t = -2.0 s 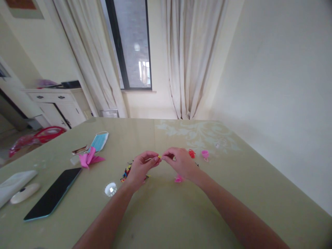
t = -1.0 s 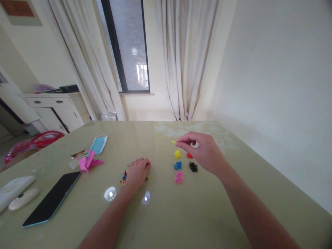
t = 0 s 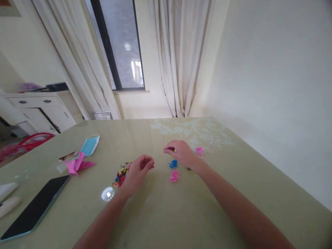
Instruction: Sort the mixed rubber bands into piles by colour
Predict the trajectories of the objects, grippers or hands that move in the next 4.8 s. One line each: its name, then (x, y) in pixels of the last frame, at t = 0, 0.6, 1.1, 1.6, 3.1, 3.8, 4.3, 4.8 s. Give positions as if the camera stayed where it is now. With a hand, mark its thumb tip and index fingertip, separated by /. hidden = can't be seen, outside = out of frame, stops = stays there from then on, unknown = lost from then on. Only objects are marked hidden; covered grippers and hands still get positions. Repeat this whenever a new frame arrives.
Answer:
pink rubber band: hidden (158, 159) (172, 149) (177, 148) (187, 159) (174, 169) hidden hidden
blue rubber band: hidden hidden hidden hidden hidden hidden (162, 165) (178, 163)
left hand: (153, 161)/(152, 163) (153, 161)/(153, 162) (142, 164)/(143, 166) (142, 161)/(143, 164) (138, 166)/(138, 165) (140, 160)/(140, 162) (162, 167)/(161, 164) (154, 168)/(153, 165)
right hand: (165, 151)/(164, 152) (161, 158)/(160, 159) (177, 149)/(175, 150) (180, 149)/(178, 150) (191, 160)/(190, 158) (177, 167)/(176, 168) (173, 173)/(172, 168) (182, 164)/(180, 164)

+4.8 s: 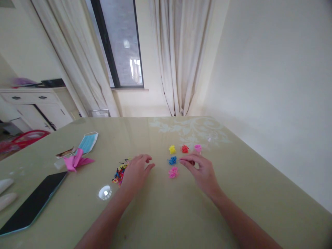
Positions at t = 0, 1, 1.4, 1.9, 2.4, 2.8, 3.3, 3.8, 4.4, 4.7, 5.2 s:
blue rubber band: (177, 160) (185, 150) (169, 156) hidden hidden hidden hidden hidden hidden hidden hidden
yellow rubber band: hidden hidden hidden (158, 160) (162, 161) (173, 142) (180, 137) (173, 146) hidden hidden hidden
black rubber band: hidden hidden hidden hidden hidden hidden hidden hidden (157, 158) (160, 158) (184, 141)
left hand: (153, 165)/(152, 162) (145, 155)/(147, 156) (152, 157)/(151, 156) (157, 160)/(155, 157) (162, 163)/(159, 161) (141, 162)/(139, 158) (135, 160)/(139, 159) (135, 158)/(139, 155) (156, 159)/(154, 156) (156, 161)/(155, 158) (142, 162)/(144, 164)
right hand: (181, 161)/(179, 161) (188, 151)/(186, 149) (171, 155)/(171, 157) (174, 158)/(174, 158) (162, 163)/(162, 162) (177, 142)/(176, 143) (184, 137)/(184, 141) (175, 144)/(174, 147) (160, 158)/(160, 157) (164, 156)/(164, 159) (191, 138)/(188, 140)

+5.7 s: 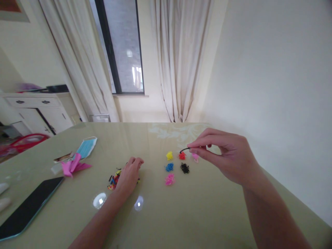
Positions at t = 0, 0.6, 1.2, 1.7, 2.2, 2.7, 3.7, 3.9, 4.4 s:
black rubber band: (184, 149) (184, 165) hidden hidden hidden hidden hidden hidden hidden
yellow rubber band: hidden hidden (158, 169) (159, 166) (173, 150) (180, 145) (171, 153) hidden hidden
left hand: (138, 165)/(143, 164) (149, 166)/(150, 168) (158, 170)/(157, 167) (156, 166)/(156, 166) (139, 169)/(138, 168) (133, 172)/(140, 166) (148, 167)/(151, 166) (153, 167)/(153, 164) (156, 167)/(154, 163)
right hand: (194, 148)/(189, 147) (189, 166)/(186, 166) (161, 170)/(160, 168) (162, 167)/(160, 169) (177, 150)/(176, 152) (184, 145)/(183, 147) (172, 153)/(171, 152) (164, 158)/(164, 157) (159, 165)/(159, 167)

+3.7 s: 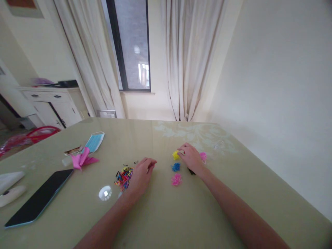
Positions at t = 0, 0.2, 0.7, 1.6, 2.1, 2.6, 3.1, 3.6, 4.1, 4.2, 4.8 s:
pink rubber band: hidden hidden (163, 164) (184, 153) (175, 173) hidden hidden hidden hidden hidden hidden
black rubber band: hidden hidden hidden hidden hidden (159, 162) (163, 166) (173, 155) (181, 152) (182, 151) (193, 162)
left hand: (153, 165)/(157, 164) (159, 165)/(159, 163) (163, 166)/(160, 162) (141, 164)/(144, 165) (144, 158)/(147, 157) (158, 163)/(157, 161) (163, 167)/(162, 165) (145, 166)/(144, 162) (140, 167)/(145, 165) (140, 167)/(146, 164) (148, 161)/(152, 160)
right hand: (178, 152)/(177, 151) (170, 157)/(170, 157) (166, 165)/(166, 166) (190, 154)/(188, 155) (177, 171)/(177, 173) (173, 170)/(173, 169) (165, 168)/(164, 168) (178, 157)/(177, 158) (186, 156)/(185, 155) (187, 155)/(186, 154) (196, 162)/(196, 164)

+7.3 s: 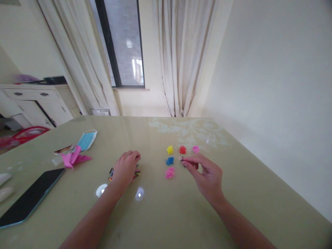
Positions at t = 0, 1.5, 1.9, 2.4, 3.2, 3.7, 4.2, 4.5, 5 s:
black rubber band: hidden (178, 159) (189, 156) (186, 155) hidden hidden hidden hidden hidden
black rubber band: hidden hidden hidden hidden (153, 157) (167, 167) (172, 164) (180, 158) (185, 155)
left hand: (138, 157)/(139, 159) (148, 164)/(149, 163) (133, 165)/(135, 163) (136, 155)/(139, 154) (153, 157)/(152, 155) (167, 169)/(165, 167) (158, 163)/(159, 162) (139, 165)/(138, 163) (135, 163)/(139, 162)
right hand: (186, 162)/(184, 161) (182, 161)/(180, 160) (192, 160)/(192, 157) (189, 155)/(188, 156) (188, 157)/(187, 159) (169, 170)/(168, 170) (175, 166)/(173, 166) (186, 160)/(184, 160) (188, 158)/(188, 158)

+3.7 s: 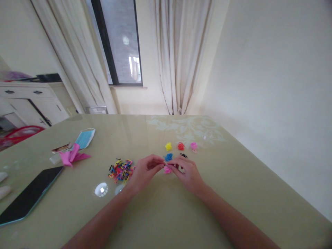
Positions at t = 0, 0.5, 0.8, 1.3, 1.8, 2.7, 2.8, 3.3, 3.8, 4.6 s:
black rubber band: (165, 163) (170, 160) (179, 153) (183, 151) (183, 149) (185, 149) (184, 149) (183, 149) (182, 153) hidden
left hand: (165, 165)/(164, 163) (157, 159)/(158, 159) (138, 162)/(137, 160) (134, 160)/(138, 159) (135, 155)/(140, 154) (145, 157)/(148, 157) (145, 158)/(149, 156) (146, 158)/(149, 156) (146, 156)/(147, 155) (153, 160)/(152, 158)
right hand: (168, 165)/(166, 166) (173, 161)/(172, 161) (184, 155)/(182, 155) (186, 153)/(186, 153) (187, 152)/(186, 151) (187, 150)/(187, 151) (187, 150)/(187, 151) (186, 150)/(186, 150) (186, 152)/(185, 153) (188, 154)/(186, 154)

